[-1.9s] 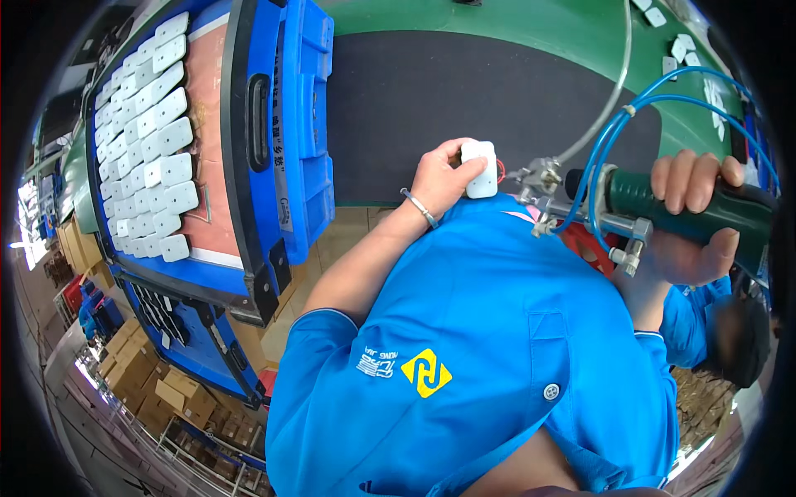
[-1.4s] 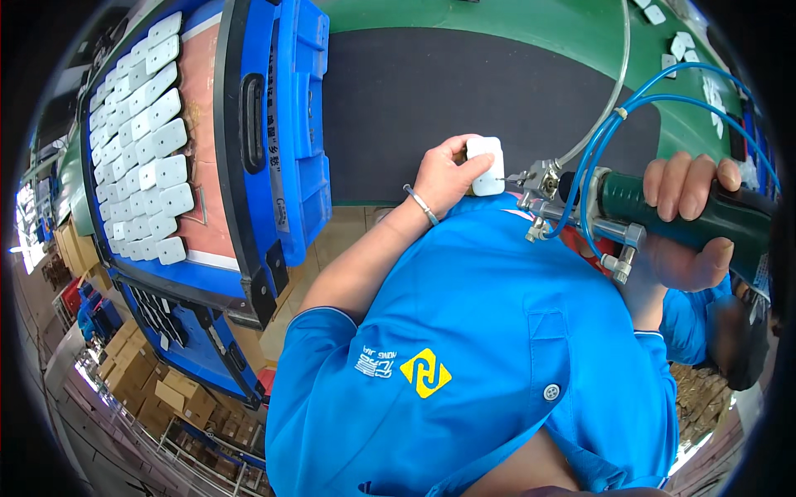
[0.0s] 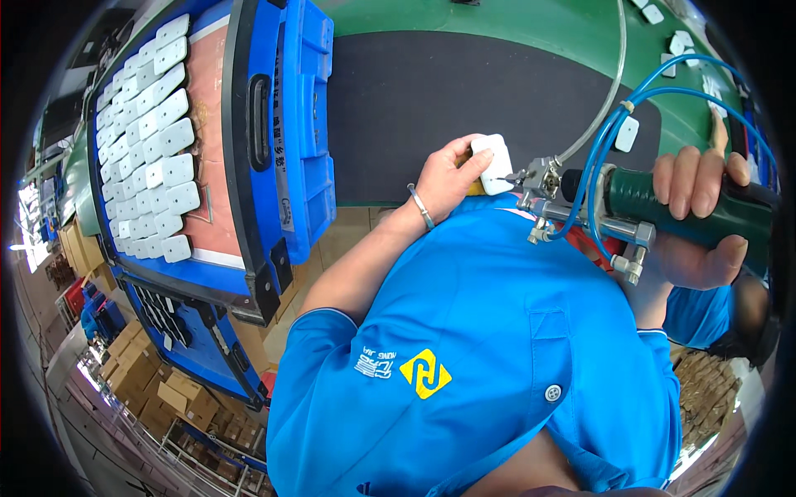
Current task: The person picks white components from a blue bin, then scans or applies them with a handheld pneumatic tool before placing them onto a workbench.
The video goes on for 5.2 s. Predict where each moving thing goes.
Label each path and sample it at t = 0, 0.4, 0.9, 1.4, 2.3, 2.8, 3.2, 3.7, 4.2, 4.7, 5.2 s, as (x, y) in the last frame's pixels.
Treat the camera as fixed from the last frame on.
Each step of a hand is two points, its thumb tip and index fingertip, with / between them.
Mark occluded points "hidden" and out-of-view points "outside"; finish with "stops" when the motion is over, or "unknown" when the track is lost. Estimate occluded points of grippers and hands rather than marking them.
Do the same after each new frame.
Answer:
green pneumatic screwdriver: (672, 205) (657, 206) (694, 210) (670, 178) (734, 256) (743, 284) (718, 230) (671, 165) (659, 182) (681, 200) (667, 200)
white rectangular component: (495, 164) (496, 170) (450, 172) (201, 223) (190, 226) stops
white rectangular component: (627, 134) (627, 134) (627, 134) (627, 134) (627, 134) (624, 139) (553, 156) (497, 175) (501, 174) (478, 166) (494, 169)
left hand: (486, 157)/(486, 143) (490, 164)/(488, 150) (440, 175)/(430, 142) (201, 230)/(186, 227) (565, 166)/(570, 122) (620, 140)/(613, 122) (550, 156)/(540, 134) (497, 173)/(494, 152) (501, 172)/(496, 153) (479, 165)/(473, 145) (495, 167)/(489, 146)
right hand: (739, 267)/(742, 159) (718, 259)/(718, 162) (754, 261)/(754, 184) (734, 204)/(727, 134) (739, 273)/(748, 213) (744, 294)/(754, 246) (734, 245)/(736, 182) (739, 209)/(729, 103) (719, 238)/(716, 141) (742, 267)/(749, 164) (726, 267)/(732, 157)

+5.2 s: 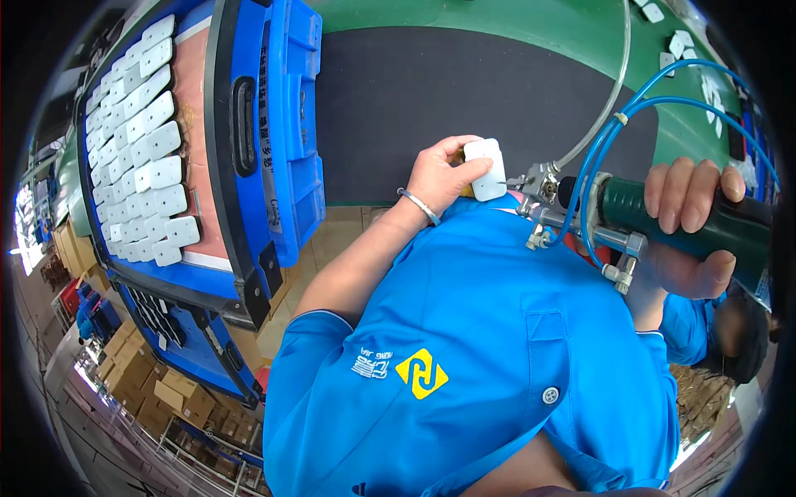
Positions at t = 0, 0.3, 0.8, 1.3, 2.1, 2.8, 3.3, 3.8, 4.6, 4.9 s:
green pneumatic screwdriver: (664, 214) (655, 207) (669, 227) (656, 224) (695, 213) (690, 209) (708, 217) (727, 273) (700, 222) (680, 198)
white rectangular component: (485, 169) (483, 169) (484, 167) (488, 170) (208, 257) (212, 267) (187, 259) stops
white rectangular component: hidden hidden hidden (619, 133) (619, 133) (619, 133) (619, 133) (617, 128) (499, 180) (487, 179)
left hand: (486, 167)/(480, 145) (485, 165)/(477, 144) (481, 164)/(474, 145) (488, 166)/(481, 148) (238, 247)/(190, 222) (222, 267)/(199, 263) (192, 263)/(150, 250) (608, 138)/(597, 115) (499, 180)/(493, 153) (489, 176)/(482, 150)
right hand: (722, 285)/(736, 174) (712, 264)/(717, 161) (727, 306)/(753, 196) (714, 300)/(733, 188) (752, 269)/(754, 203) (745, 243)/(741, 168) (741, 253)/(749, 173) (733, 287)/(744, 235) (733, 254)/(739, 176) (740, 250)/(746, 148)

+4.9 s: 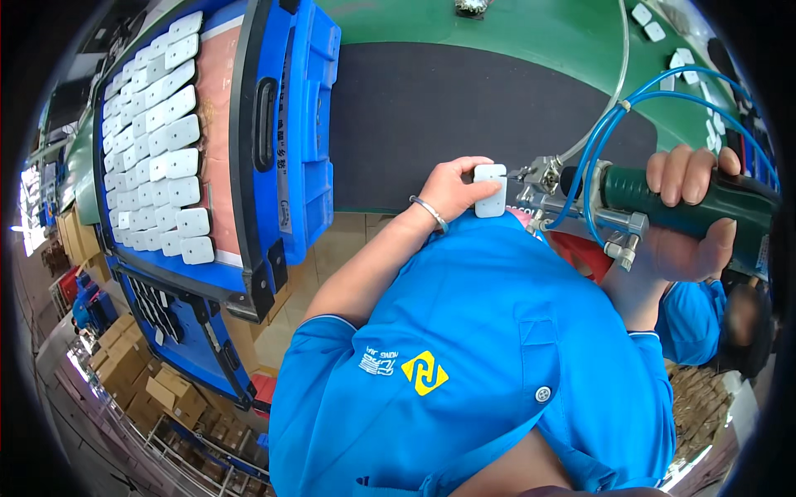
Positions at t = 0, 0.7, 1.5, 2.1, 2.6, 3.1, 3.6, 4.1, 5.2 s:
green pneumatic screwdriver: (665, 196) (648, 195) (657, 217) (666, 220) (654, 226) (629, 216) (685, 232) (711, 222) (745, 276)
white rectangular component: (490, 190) (498, 188) (487, 179) (468, 178) (489, 183) (484, 183) (297, 75) (220, 14) hidden
left hand: (492, 188)/(486, 164) (500, 185)/(495, 164) (487, 177)/(485, 160) (469, 175)/(463, 157) (490, 179)/(484, 161) (488, 184)/(482, 165) (315, 88)/(292, 44) (227, 17)/(205, 31) (656, 82)/(655, 66)
right hand: (726, 240)/(727, 143) (712, 232)/(708, 145) (715, 271)/(723, 171) (727, 279)/(733, 189) (717, 289)/(725, 183) (682, 257)/(683, 172) (741, 275)/(745, 200) (723, 244)/(726, 178) (728, 303)/(751, 261)

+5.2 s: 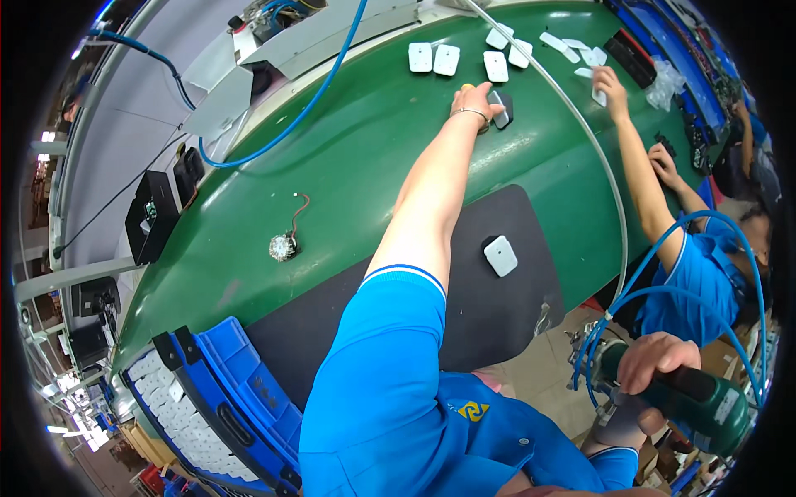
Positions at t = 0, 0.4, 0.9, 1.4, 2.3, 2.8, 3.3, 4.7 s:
green pneumatic screwdriver: (659, 385) (654, 355) (575, 407) (395, 460) (354, 474) (368, 487) (364, 489) (363, 495)
white rectangular component: (500, 108) (526, 117) (441, 237) (378, 391) (378, 402) (358, 402) (367, 402) (376, 402)
left hand: (496, 110)/(485, 90) (525, 124)/(515, 103) (439, 238)/(435, 214) (385, 385)/(380, 364) (384, 395)/(381, 376) (367, 395)/(362, 378) (372, 395)/(368, 376) (380, 395)/(375, 377)
right hand: (628, 433)/(660, 372) (627, 415)/(661, 337) (558, 449)/(582, 372) outside/(373, 449) outside/(311, 478) outside outside outside

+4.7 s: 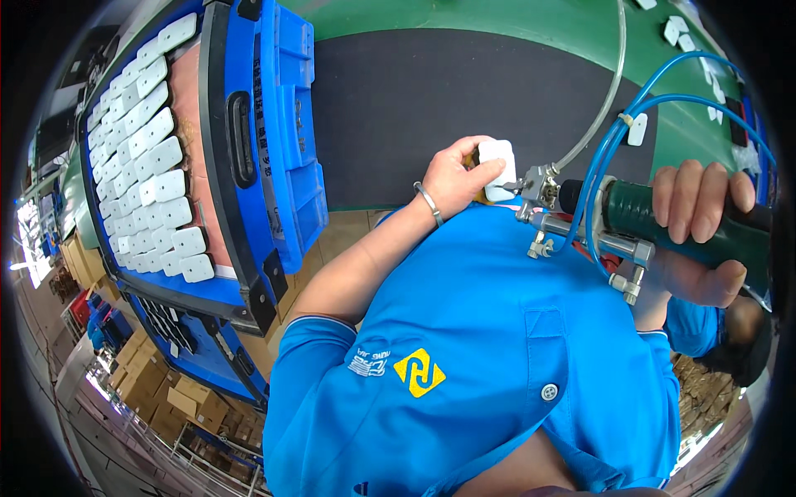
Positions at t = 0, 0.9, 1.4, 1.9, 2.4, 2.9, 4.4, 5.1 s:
green pneumatic screwdriver: (669, 219) (718, 220) (722, 221) (737, 250) (735, 252) (733, 238) (674, 175) (681, 203)
white rectangular component: (498, 170) (164, 100) (182, 65) hidden hidden hidden (173, 64) (173, 64)
white rectangular component: (637, 129) (637, 129) (637, 129) (637, 129) (618, 121) (595, 126) (505, 174) (485, 163)
left hand: (496, 168)/(489, 148) (163, 107)/(151, 105) (201, 64)/(168, 68) outside (617, 123)/(607, 97) (594, 126)/(591, 107) (506, 172)/(507, 152) (484, 161)/(482, 140)
right hand: (725, 307)/(747, 198) (753, 253)/(754, 172) (743, 237)/(743, 158) (732, 272)/(745, 201) (724, 267)/(736, 216) (733, 261)/(742, 201) (739, 233)/(738, 122) (740, 285)/(757, 176)

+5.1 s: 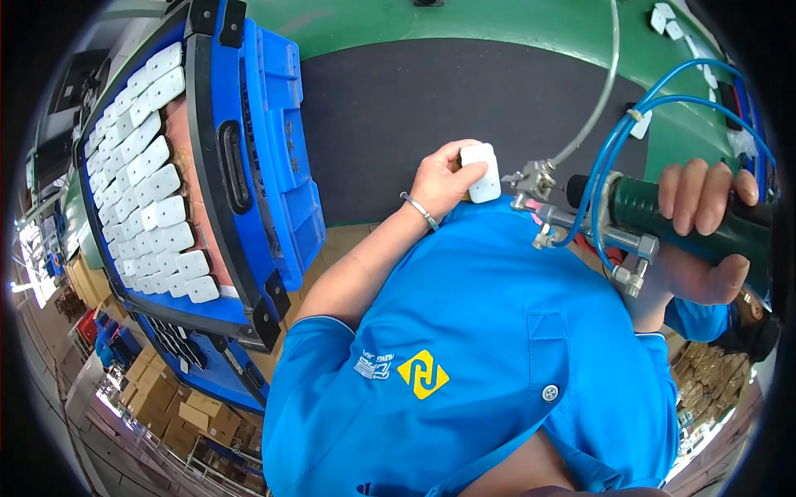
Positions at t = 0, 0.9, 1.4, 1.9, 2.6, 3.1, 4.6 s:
green pneumatic screwdriver: (674, 214) (661, 221) (684, 230) (661, 234) (716, 260) (706, 215) (750, 209)
white rectangular component: (480, 173) (490, 177) (472, 171) (495, 179) (383, 178) (174, 128) hidden
left hand: (479, 171)/(477, 149) (489, 174)/(486, 152) (474, 169)/(472, 150) (496, 175)/(492, 154) (393, 172)/(356, 126) (191, 123)/(169, 132) outside
right hand: (736, 295)/(754, 184) (713, 306)/(734, 194) (734, 318)/(756, 214) (711, 322)/(733, 214) (749, 313)/(765, 238) (745, 254)/(746, 171) (744, 247)/(761, 201)

